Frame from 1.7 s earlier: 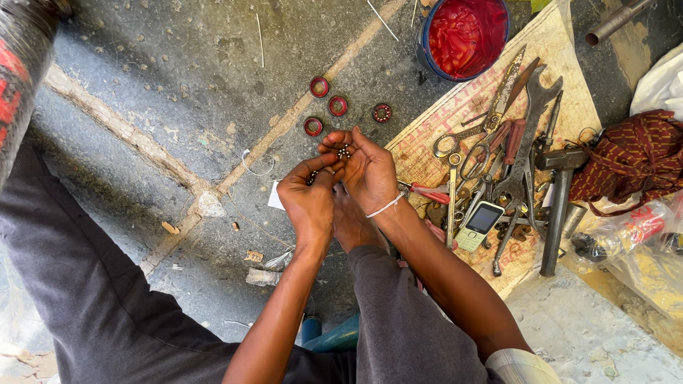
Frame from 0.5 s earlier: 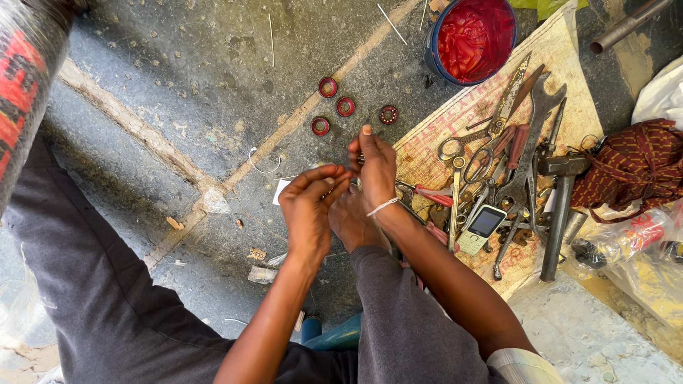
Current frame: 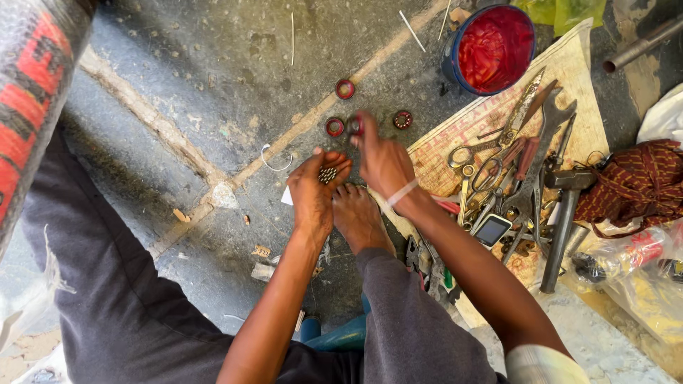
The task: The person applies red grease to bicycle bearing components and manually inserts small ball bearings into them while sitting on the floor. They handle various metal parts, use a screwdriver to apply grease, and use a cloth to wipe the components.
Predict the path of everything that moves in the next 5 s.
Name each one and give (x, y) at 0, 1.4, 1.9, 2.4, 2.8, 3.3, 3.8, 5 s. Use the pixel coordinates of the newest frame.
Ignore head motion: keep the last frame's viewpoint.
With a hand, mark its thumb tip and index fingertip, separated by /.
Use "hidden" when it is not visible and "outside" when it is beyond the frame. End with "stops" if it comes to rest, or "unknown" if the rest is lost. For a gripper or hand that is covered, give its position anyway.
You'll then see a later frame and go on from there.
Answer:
red-greased bearing cup: (355, 125) (368, 153) (369, 150) (363, 148) (354, 154) (380, 128) stops
handful of small steel balls: (328, 174) (357, 166) (354, 165) (351, 163) (342, 168) (318, 180) (338, 164) (348, 157)
left hand: (320, 152)/(335, 159) (350, 140)/(365, 148) (349, 140)/(364, 146) (345, 139)/(358, 144) (337, 145)/(348, 152) (311, 167)/(325, 166) (331, 166)/(339, 157) (328, 168)/(333, 150)
right hand: (361, 151)/(364, 113) (392, 191)/(373, 153) (387, 191)/(366, 149) (380, 196)/(361, 148) (375, 179)/(368, 148) (369, 149)/(378, 119) (368, 132)/(341, 136) (386, 124)/(356, 129)

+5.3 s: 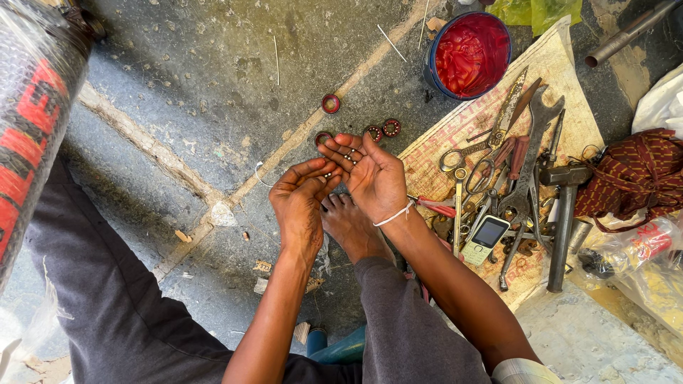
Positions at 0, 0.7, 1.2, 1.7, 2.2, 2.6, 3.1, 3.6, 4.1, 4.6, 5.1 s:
red-greased bearing cup: (323, 140) (323, 140) (323, 140) (323, 140) (323, 140) (323, 140) (321, 141) (327, 170) (337, 171) (335, 166) (331, 160)
handful of small steel balls: (337, 166) (331, 176) (338, 169) (340, 168) (343, 168) (348, 171) (298, 189) (323, 185) (333, 184) (331, 182) (326, 176)
left hand: (319, 177)/(322, 161) (319, 178)/(326, 162) (323, 180)/(326, 165) (323, 176)/(328, 163) (327, 182)/(331, 169) (323, 187)/(329, 175) (285, 166)/(300, 169) (312, 159)/(327, 164) (325, 159)/(337, 166) (317, 156)/(336, 161) (318, 155)/(331, 158)
right hand: (371, 133)/(343, 140) (370, 131)/(342, 141) (367, 134)/(339, 144) (368, 132)/(342, 143) (366, 136)/(342, 147) (366, 139)/(351, 158) (334, 159)/(332, 126) (363, 162)/(361, 157) (356, 178)/(343, 158) (364, 204)/(339, 167) (355, 205)/(339, 161)

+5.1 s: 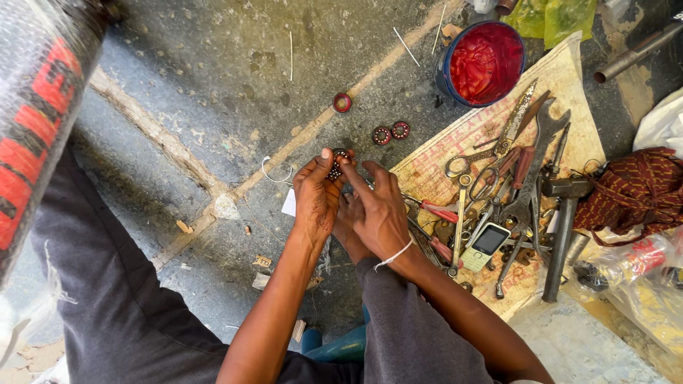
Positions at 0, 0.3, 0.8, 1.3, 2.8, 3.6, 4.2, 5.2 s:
red-greased bearing cup: (340, 157) (343, 157) (345, 166) hidden (364, 146) stops
red-greased bearing cup: (341, 102) (341, 102) (341, 102) (338, 104) (329, 163) (344, 165) (334, 164) (335, 176)
handful of small steel balls: (334, 173) (335, 171) (334, 186) (327, 180) (391, 158) hidden hidden hidden
left hand: (327, 151)/(340, 155) (327, 150)/(339, 155) (330, 160)/(341, 168) (306, 151)/(329, 161) (309, 154)/(325, 163) (326, 152)/(345, 160) (317, 153)/(334, 159) (322, 167)/(331, 174)
right hand: (360, 204)/(348, 159) (358, 198)/(344, 154) (346, 180)/(346, 142) (330, 119)/(340, 72) (373, 159)/(372, 151) (372, 205)/(349, 163) (367, 199)/(334, 166) (340, 196)/(342, 162)

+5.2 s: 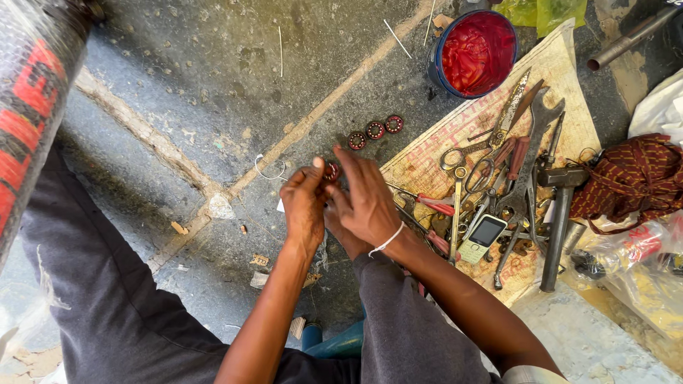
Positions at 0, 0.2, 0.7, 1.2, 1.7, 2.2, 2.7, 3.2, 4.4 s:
red-greased bearing cup: (330, 171) (342, 151) (373, 100) stops
maroon patterned cloth: (630, 177) (630, 177) (630, 177) (635, 183) (235, 178) (276, 199) (287, 193) (209, 201) (232, 246)
left hand: (316, 161)/(325, 168) (310, 167)/(322, 172) (326, 152)/(332, 144) (263, 214)/(271, 207) (224, 167)/(252, 151) (225, 166)/(267, 159) (295, 248)/(262, 181) (209, 206)/(186, 189) (181, 228)/(219, 214)
right hand: (335, 190)/(336, 156) (337, 174)/(334, 150) (417, 140)/(434, 116) (640, 178)/(673, 183) (315, 232)/(298, 196) (299, 265)/(285, 253) (280, 163)/(277, 165) (247, 253)/(235, 210) (289, 170)/(265, 160)

